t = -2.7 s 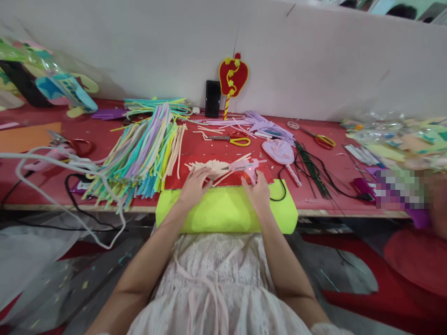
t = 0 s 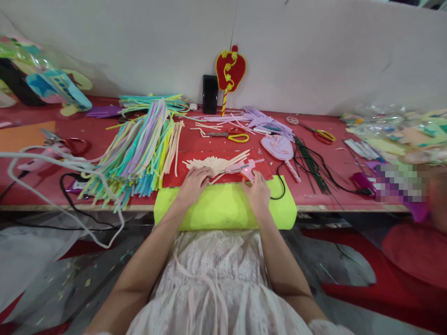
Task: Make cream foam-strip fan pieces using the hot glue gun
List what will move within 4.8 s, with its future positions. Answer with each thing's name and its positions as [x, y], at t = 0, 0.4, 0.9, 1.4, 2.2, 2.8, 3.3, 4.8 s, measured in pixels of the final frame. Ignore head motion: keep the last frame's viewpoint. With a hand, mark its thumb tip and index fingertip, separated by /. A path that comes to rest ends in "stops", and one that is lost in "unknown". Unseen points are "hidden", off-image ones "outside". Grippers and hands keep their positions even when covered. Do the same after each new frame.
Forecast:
pink hot glue gun: [247, 169] [248, 169] [250, 169] [253, 168] [256, 168] [257, 167] [258, 167] [282, 164]
right hand: [246, 180]/[251, 171] [248, 180]/[253, 171] [249, 180]/[255, 171] [252, 179]/[258, 171] [255, 178]/[262, 171] [257, 177]/[264, 170] [258, 177]/[265, 170] [279, 164]/[279, 162]

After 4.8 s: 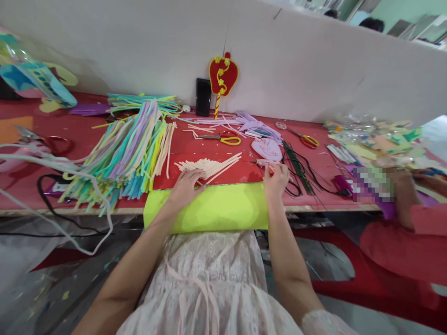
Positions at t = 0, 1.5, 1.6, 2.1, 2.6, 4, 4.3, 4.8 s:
right hand: [269, 166]/[269, 164] [235, 167]/[230, 162] [235, 167]/[230, 162] [236, 174]/[231, 166] [233, 173]/[228, 166] stops

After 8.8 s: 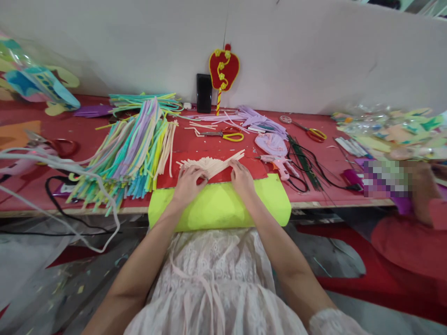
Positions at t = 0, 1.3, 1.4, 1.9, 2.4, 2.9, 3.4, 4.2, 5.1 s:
left hand: [206, 180]/[207, 178] [205, 180]/[207, 178] [205, 180]/[207, 178] [205, 180]/[207, 178] [205, 180]/[207, 178] [205, 180]/[208, 178] [205, 180]/[208, 178] [203, 179]/[205, 168] [206, 167]/[206, 159]
right hand: [235, 171]/[228, 162] [235, 170]/[228, 160] [232, 172]/[227, 161] [222, 186]/[220, 173] [221, 187]/[218, 173] [219, 189]/[216, 175] [224, 184]/[223, 168] [233, 176]/[233, 161] [230, 178]/[225, 172]

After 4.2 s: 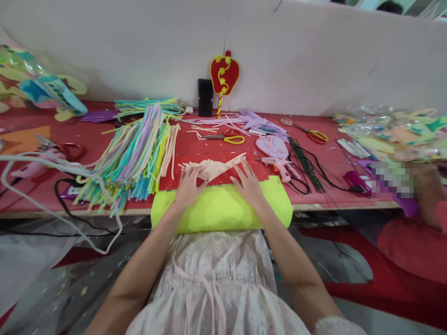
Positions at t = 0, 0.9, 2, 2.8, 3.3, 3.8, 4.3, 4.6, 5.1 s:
cream strip fan piece: [211, 168] [209, 169] [212, 156] [215, 172] [214, 171] [211, 174] [210, 176] [210, 175] [213, 169]
left hand: [205, 181]/[206, 170] [208, 170]/[207, 161] [212, 160]/[207, 157] [202, 170]/[204, 175] [207, 160]/[206, 164] [210, 166]/[208, 169] [210, 168]/[209, 171] [209, 169]/[207, 166] [212, 163]/[210, 158]
right hand: [233, 178]/[234, 163] [231, 180]/[226, 174] [219, 171]/[218, 171] [224, 171]/[224, 169] [224, 167]/[224, 167] [224, 169]/[224, 171] [226, 166]/[225, 167] [228, 164]/[228, 163] [279, 166]/[288, 168]

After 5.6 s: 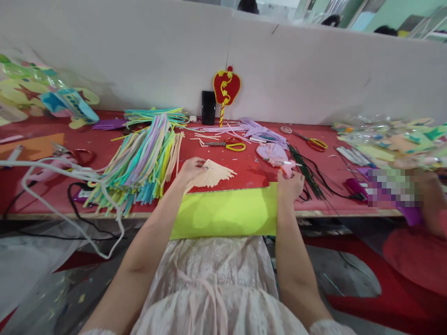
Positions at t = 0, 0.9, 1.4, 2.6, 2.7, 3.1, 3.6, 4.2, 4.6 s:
cream strip fan piece: [210, 173] [217, 163] [209, 170] [205, 172] [205, 172] [206, 172] [209, 173] [204, 171] [208, 170]
pink hot glue gun: [287, 167] [288, 166] [285, 165] [277, 166] [270, 164] [263, 161] stops
left hand: [206, 169]/[205, 163] [212, 163]/[220, 163] [210, 172]/[216, 170] [210, 177]/[212, 175] [208, 177]/[211, 175] [209, 178]/[212, 176] [210, 181]/[215, 178] [206, 177]/[209, 175] [208, 177]/[213, 174]
right hand: [282, 172]/[290, 172] [280, 168]/[294, 167] [275, 168]/[290, 167] [268, 169]/[281, 165] [261, 167]/[273, 162] [256, 167]/[265, 164] stops

